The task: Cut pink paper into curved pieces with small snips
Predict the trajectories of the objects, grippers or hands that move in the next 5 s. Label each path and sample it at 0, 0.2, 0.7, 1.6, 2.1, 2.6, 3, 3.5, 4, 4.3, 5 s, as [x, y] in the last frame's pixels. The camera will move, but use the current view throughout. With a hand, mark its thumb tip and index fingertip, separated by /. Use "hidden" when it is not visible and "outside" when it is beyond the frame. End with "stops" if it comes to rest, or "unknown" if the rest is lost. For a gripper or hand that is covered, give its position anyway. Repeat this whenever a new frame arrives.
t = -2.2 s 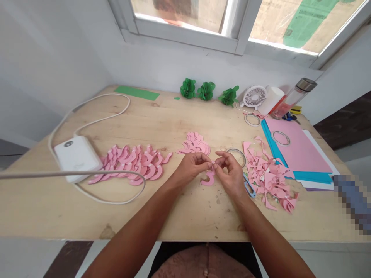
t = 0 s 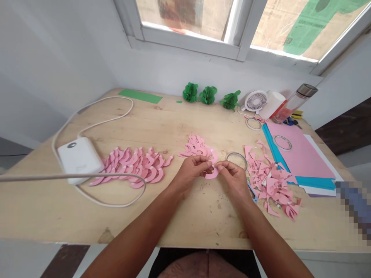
left hand: [213, 162]/[212, 165] [214, 163]/[212, 167] [214, 164]/[212, 168] [216, 169]/[215, 168] [216, 167]/[214, 168] [215, 167]/[213, 168] [218, 170]/[215, 170] [218, 170]/[214, 173] [219, 172]/[217, 174] stops
right hand: [218, 166]/[215, 167] [218, 166]/[215, 167] [219, 165]/[217, 167] [220, 166]/[216, 167] [219, 167]/[214, 167] [220, 167]/[217, 166] [219, 168]/[218, 171] [245, 161]/[241, 162] [242, 168]/[239, 169] stops

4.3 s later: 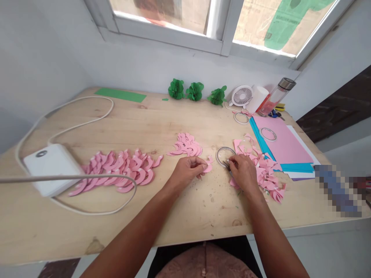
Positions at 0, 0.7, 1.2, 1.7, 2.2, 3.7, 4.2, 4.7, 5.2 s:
curved pink paper piece: [208, 167] [208, 167] [208, 167] [207, 163] [209, 159] [216, 155] stops
right hand: [231, 162]/[229, 163] [230, 161]/[228, 163] [232, 159]/[231, 161] [225, 161]/[224, 163] [212, 165]/[213, 167] [211, 169]/[209, 171] [212, 170]/[209, 171] [211, 170]/[207, 171] [212, 171]/[207, 168]

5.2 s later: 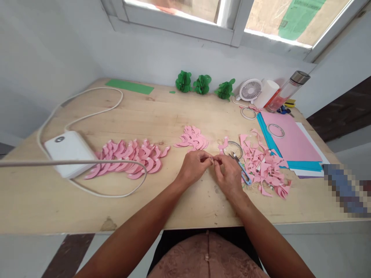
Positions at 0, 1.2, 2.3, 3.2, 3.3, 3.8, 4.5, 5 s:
curved pink paper piece: [223, 148] [221, 150] [212, 158] [218, 161] [216, 165] stops
left hand: [210, 161]/[214, 162] [218, 158]/[216, 162] [216, 155]/[218, 150] [221, 163]/[220, 167] [220, 162]/[220, 166] stops
right hand: [217, 163]/[213, 161] [223, 159]/[219, 161] [218, 163]/[216, 161] [222, 161]/[218, 163] [223, 160]/[220, 162] [240, 151]/[236, 151] [239, 152]/[233, 154] [238, 152]/[235, 155]

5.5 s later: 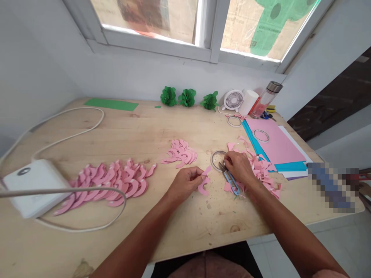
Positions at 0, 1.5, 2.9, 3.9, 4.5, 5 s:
curved pink paper piece: [204, 181] [205, 186] [199, 190] [200, 183] [198, 181] [197, 181]
left hand: [209, 177]/[207, 182] [209, 175]/[208, 179] [206, 175]/[205, 177] [205, 173]/[203, 173] [207, 173]/[203, 172] [205, 172]/[204, 176]
right hand: [228, 161]/[226, 163] [211, 169]/[210, 169] [211, 173]/[205, 174] [211, 173]/[208, 175] [208, 173]/[208, 174] [205, 174]/[207, 176]

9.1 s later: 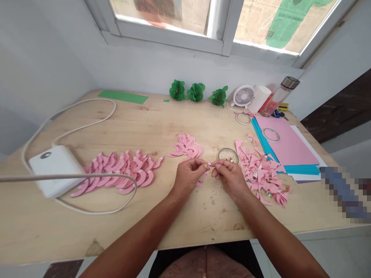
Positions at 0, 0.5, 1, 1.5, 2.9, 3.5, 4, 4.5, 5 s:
curved pink paper piece: [204, 174] [205, 177] [206, 176] [205, 177] [206, 178] [206, 178] [233, 188] [234, 188] hidden
left hand: [210, 167]/[208, 168] [213, 167]/[211, 170] [215, 170]/[212, 171] [213, 168]/[209, 171] [215, 169]/[210, 171] [215, 170]/[211, 172] [231, 194]/[234, 199] stops
right hand: [215, 165]/[211, 165] [214, 166]/[213, 170] [216, 163]/[215, 170] [246, 149]/[244, 157] [237, 163]/[233, 161] [236, 162]/[234, 163] [235, 162]/[234, 163] [235, 163]/[234, 165] [236, 161]/[235, 162]

